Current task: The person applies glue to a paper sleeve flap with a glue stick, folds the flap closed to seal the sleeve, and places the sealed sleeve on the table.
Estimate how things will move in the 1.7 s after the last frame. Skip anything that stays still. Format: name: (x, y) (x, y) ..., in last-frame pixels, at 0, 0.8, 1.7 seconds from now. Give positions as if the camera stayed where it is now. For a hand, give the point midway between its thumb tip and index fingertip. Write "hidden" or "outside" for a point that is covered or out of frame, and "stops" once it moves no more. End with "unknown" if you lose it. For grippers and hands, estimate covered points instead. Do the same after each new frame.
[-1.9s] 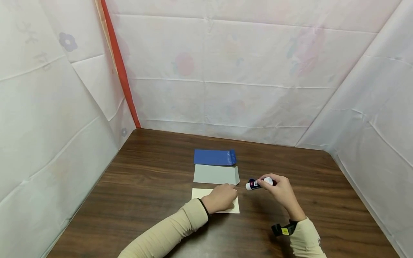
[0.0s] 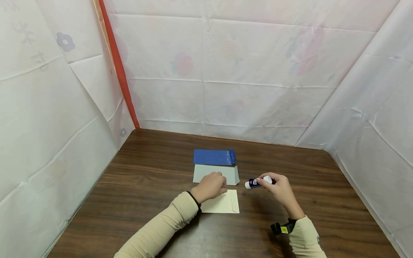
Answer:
left hand: (220, 191) (216, 181) (216, 179)

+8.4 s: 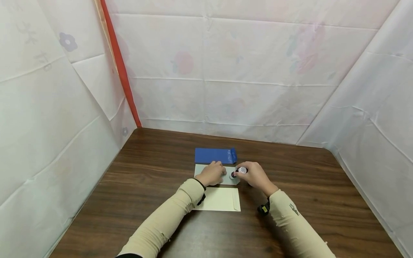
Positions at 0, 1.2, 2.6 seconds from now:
glue stick: (238, 173) (240, 179) (248, 171)
right hand: (230, 172) (232, 180) (241, 170)

